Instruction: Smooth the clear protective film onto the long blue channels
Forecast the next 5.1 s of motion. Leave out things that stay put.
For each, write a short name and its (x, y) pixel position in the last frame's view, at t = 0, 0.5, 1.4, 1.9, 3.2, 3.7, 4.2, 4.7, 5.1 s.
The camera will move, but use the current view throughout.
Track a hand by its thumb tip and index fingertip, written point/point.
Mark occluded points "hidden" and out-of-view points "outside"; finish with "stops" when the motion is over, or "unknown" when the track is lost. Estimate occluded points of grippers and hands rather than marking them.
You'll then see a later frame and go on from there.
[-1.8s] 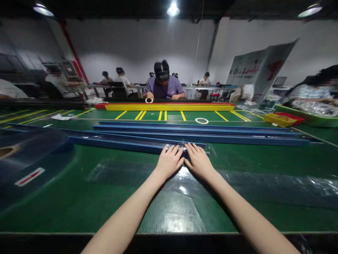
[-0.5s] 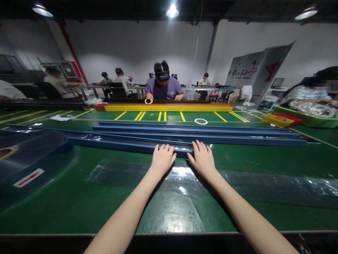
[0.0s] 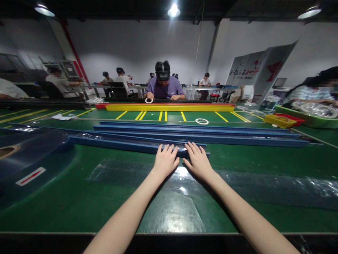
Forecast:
left hand: (178, 157)/(179, 149) (169, 152)/(170, 149) (173, 154)/(176, 148) (173, 153)/(176, 148) (175, 151)/(173, 150) stops
right hand: (184, 159)/(185, 145) (189, 157)/(192, 145) (194, 152)/(193, 146) (206, 154)/(204, 149) (204, 155)/(200, 152) (204, 155)/(201, 153) (204, 155)/(201, 153) (204, 155)/(203, 155) (204, 155)/(203, 155)

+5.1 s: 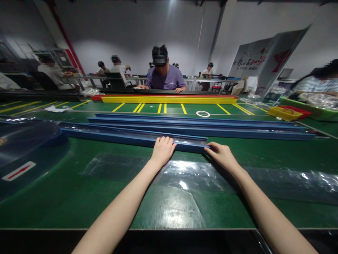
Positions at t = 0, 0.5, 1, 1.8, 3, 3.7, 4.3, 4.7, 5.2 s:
long blue channel covered with clear film: (132, 138) (132, 138) (132, 138) (132, 138) (132, 138) (134, 139) (135, 139) (135, 139) (141, 138)
right hand: (205, 148)/(204, 148) (206, 148)/(206, 150) (206, 148)/(206, 150) (205, 148)/(207, 150) (205, 148)/(208, 152) (205, 148)/(208, 152) (189, 136)/(190, 143) (188, 135)/(191, 142) (205, 137)/(208, 145)

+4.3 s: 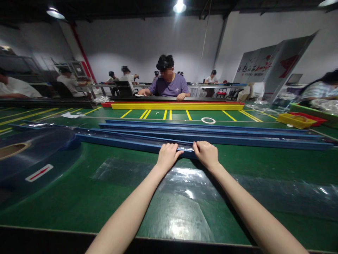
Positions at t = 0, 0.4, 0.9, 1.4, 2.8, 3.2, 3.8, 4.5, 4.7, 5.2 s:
long blue channel covered with clear film: (142, 145) (142, 145) (147, 144) (152, 145) (157, 146) stops
right hand: (194, 143)/(196, 150) (194, 142)/(196, 149) (210, 145)/(213, 152) (219, 145)/(221, 153) (208, 143)/(210, 151) (202, 144)/(203, 150) stops

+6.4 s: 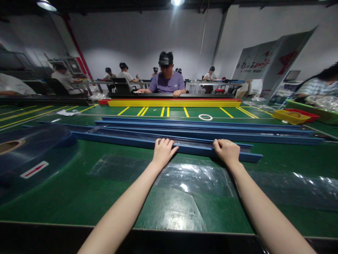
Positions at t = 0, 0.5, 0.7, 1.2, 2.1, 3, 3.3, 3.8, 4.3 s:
right hand: (215, 141)/(218, 148) (202, 141)/(204, 148) (202, 141)/(205, 147) (201, 140)/(204, 148) (202, 139)/(204, 147) (202, 140)/(204, 147) (199, 144)/(202, 148) (191, 149)/(193, 148) (199, 141)/(200, 145)

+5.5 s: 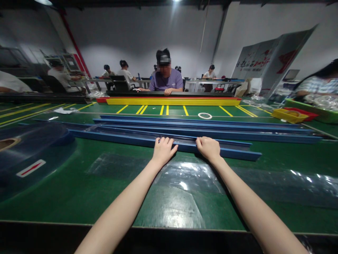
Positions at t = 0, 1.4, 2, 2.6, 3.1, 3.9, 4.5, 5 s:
long blue channel covered with clear film: (165, 143) (173, 143) (173, 143) (173, 143) (174, 143) (180, 144) (190, 146) (190, 146)
right hand: (198, 139)/(199, 145) (216, 139)/(218, 146) (216, 139)/(217, 145) (215, 139)/(216, 145) (202, 137)/(204, 144) (191, 136)/(194, 143) (212, 136)/(212, 145) (211, 136)/(212, 145)

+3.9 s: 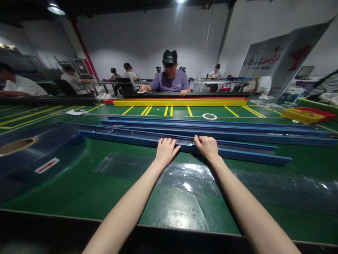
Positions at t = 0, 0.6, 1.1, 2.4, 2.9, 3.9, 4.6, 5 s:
long blue channel covered with clear film: (183, 145) (193, 147) (194, 147) (195, 147) (196, 147) (196, 147) (196, 147) (204, 148)
right hand: (195, 137)/(198, 144) (216, 137)/(216, 147) (216, 137)/(216, 147) (201, 140)/(203, 147) (204, 137)/(204, 145) (195, 139)/(198, 146) (200, 137)/(201, 144) (216, 139)/(217, 146)

